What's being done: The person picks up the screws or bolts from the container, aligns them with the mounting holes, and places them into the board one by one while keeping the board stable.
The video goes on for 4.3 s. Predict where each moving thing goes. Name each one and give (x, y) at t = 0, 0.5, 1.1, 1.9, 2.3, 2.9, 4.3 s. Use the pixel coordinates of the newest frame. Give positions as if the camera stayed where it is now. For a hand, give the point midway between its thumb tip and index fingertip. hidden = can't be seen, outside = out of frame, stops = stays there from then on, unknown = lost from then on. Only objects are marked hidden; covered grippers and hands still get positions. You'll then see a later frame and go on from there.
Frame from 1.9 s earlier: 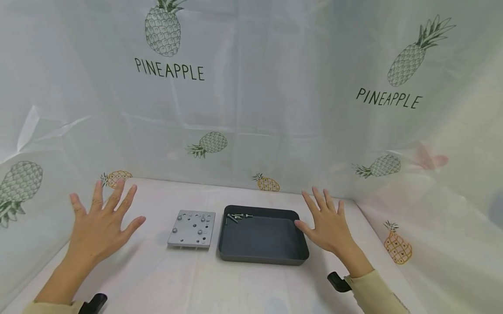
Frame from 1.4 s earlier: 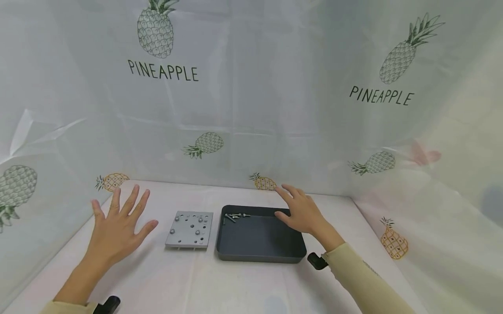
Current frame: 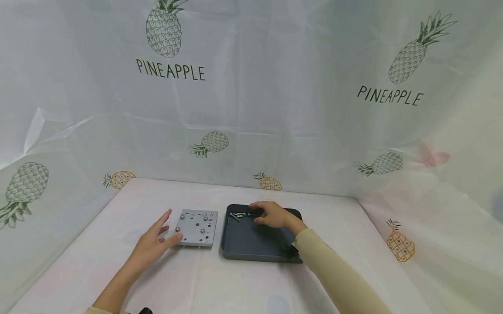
silver bolt: (251, 214) (251, 214) (251, 219) (252, 219) (245, 215) (222, 210) (187, 211)
left hand: (174, 224) (180, 230) (178, 233) stops
right hand: (252, 216) (252, 219) (252, 224) (253, 223) (246, 218) (222, 211) (185, 211)

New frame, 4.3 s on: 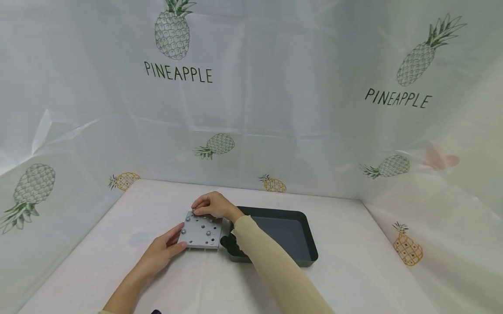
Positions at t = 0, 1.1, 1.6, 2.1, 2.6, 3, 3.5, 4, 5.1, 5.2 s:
silver bolt: (249, 216) (249, 216) (249, 216) (249, 216) (249, 216) (250, 219) (252, 221) (254, 219) (228, 209) (225, 209)
right hand: (191, 213) (202, 212) (243, 212) (251, 221) (254, 224) (252, 223) (256, 225) (257, 220) (227, 210) (224, 209)

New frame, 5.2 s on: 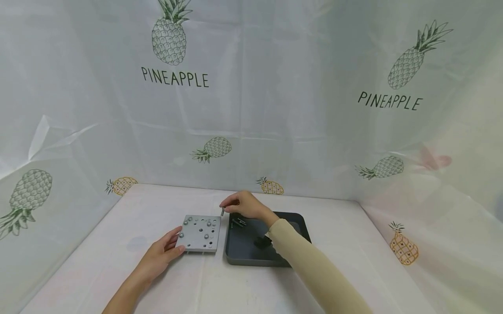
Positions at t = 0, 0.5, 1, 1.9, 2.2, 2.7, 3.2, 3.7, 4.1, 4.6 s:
silver bolt: (222, 211) (211, 211) (204, 214) (202, 217) stops
right hand: (221, 211) (210, 211) (201, 214) (199, 219) (199, 220) (200, 222) (222, 213) (243, 220) stops

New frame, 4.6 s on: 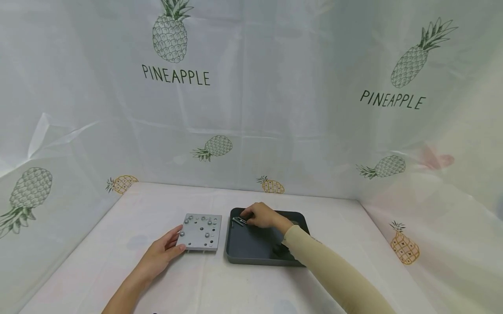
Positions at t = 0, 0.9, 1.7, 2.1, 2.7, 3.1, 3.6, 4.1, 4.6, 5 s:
silver bolt: (244, 221) (245, 221) (245, 221) (249, 221) (249, 222) (237, 215) (220, 214) (216, 216) stops
right hand: (244, 222) (245, 223) (246, 223) (250, 225) (249, 224) (237, 217) (220, 216) (215, 218) stops

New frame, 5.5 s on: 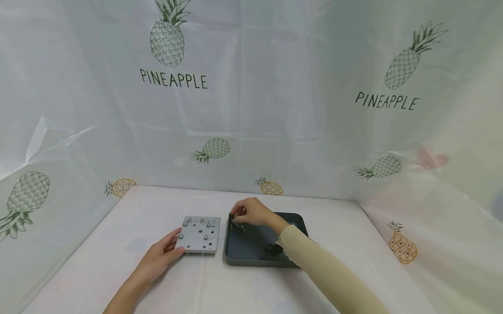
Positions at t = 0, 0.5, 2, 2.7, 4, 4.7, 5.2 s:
silver bolt: (243, 229) (243, 229) (246, 227) (251, 226) (226, 224) (212, 227) (212, 230)
right hand: (233, 221) (246, 230) (248, 230) (252, 230) (226, 230) (213, 232) (212, 234)

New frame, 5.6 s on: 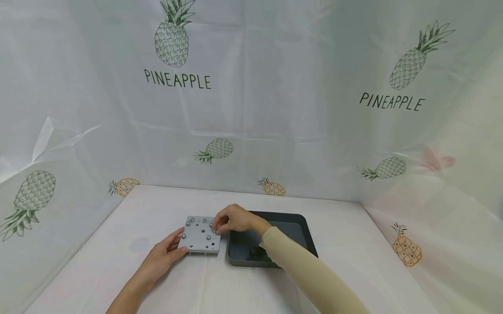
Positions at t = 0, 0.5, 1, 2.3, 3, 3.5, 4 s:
right hand: (214, 235) (231, 219) (239, 223) (240, 227) (240, 226) (244, 224) (242, 222)

